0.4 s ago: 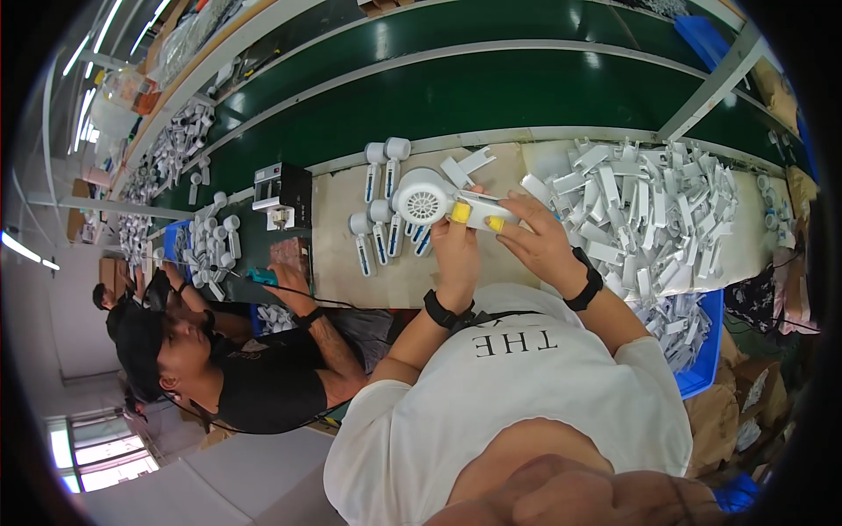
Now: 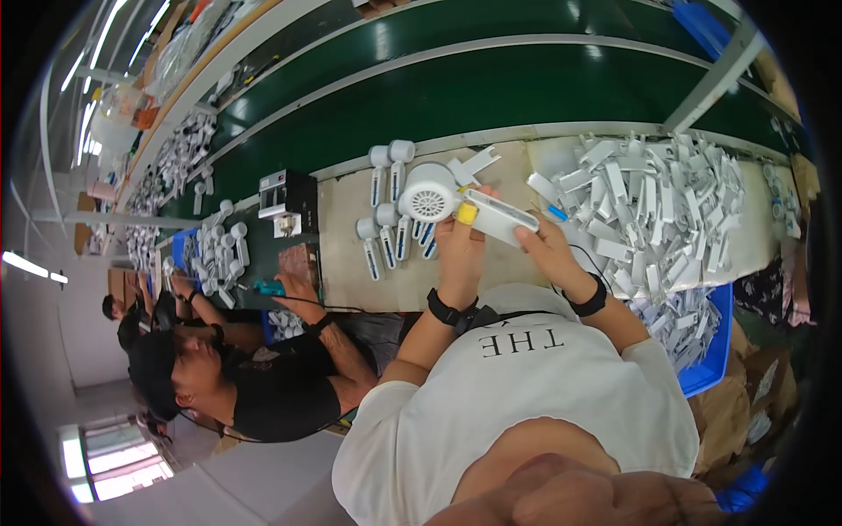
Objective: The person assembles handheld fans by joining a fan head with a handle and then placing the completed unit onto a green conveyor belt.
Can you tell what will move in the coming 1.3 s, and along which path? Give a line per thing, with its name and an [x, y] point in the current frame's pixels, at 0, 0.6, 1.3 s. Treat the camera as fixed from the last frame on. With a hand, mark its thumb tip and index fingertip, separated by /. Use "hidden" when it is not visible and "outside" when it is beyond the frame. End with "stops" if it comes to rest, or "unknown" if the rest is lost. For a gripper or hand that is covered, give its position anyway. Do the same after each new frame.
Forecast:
white handheld fan: [455, 201] [380, 203] [352, 192]
left hand: [468, 204]/[472, 186] [384, 212]/[373, 205] [357, 194]/[348, 193]
right hand: [517, 234]/[511, 237] [525, 283]/[521, 265] [530, 282]/[533, 269]

